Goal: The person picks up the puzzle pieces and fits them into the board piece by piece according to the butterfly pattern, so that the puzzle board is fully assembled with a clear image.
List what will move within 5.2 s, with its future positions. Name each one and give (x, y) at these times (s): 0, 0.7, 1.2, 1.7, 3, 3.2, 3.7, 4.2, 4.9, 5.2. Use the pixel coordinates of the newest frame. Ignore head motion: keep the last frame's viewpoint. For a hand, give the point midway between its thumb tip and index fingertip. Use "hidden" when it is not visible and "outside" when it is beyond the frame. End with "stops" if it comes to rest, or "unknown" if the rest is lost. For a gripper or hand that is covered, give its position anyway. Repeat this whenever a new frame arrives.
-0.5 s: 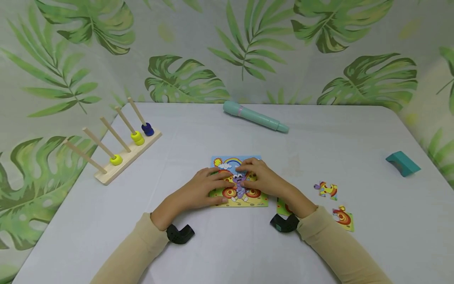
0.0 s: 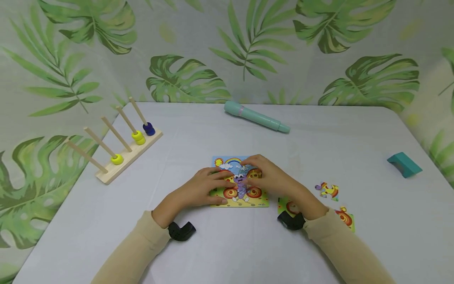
yellow upper wing puzzle piece: (328, 191) (328, 191) (328, 190) (329, 189) (274, 179) (259, 180) (253, 180) stops
right hand: (246, 172) (316, 178) (322, 185) (324, 188) (271, 179) (256, 179) (249, 179) (249, 179) (257, 174) (257, 173)

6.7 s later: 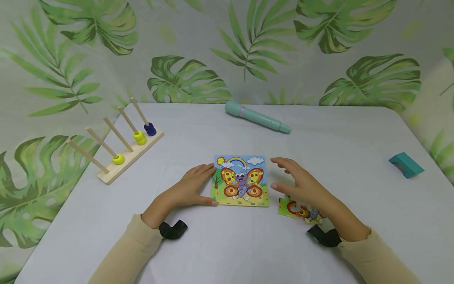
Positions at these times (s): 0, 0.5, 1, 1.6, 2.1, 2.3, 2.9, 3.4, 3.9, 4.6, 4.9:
green corner puzzle piece with wing edge: (287, 207) (287, 207) (288, 206) (288, 206) (255, 196) (236, 193) (224, 190) stops
right hand: (273, 172) (288, 199) (287, 204) (288, 204) (257, 195) (241, 190) (227, 188) (226, 189) (228, 189) (228, 184) (230, 182)

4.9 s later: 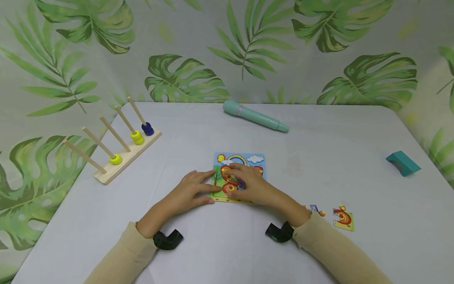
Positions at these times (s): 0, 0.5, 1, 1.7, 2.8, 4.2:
purple butterfly body puzzle piece: (314, 209) (314, 209) (314, 209) (310, 212) (256, 190) (242, 188)
right hand: (229, 182) (279, 187) (304, 206) (306, 212) (254, 192) (241, 186)

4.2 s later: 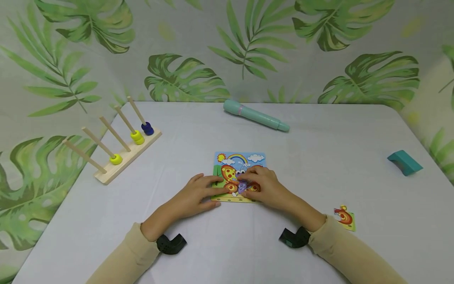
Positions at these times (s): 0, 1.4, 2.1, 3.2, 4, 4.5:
red lower wing corner puzzle piece: (345, 219) (345, 219) (345, 219) (343, 221) (278, 190) (257, 189)
right hand: (242, 186) (274, 182) (341, 210) (343, 219) (280, 190) (258, 187)

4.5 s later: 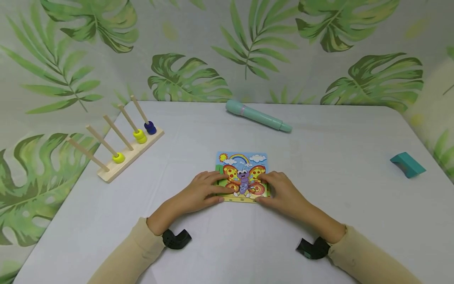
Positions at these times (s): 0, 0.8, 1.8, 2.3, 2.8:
left hand: (231, 195) (249, 200) (252, 204) (234, 180) unknown

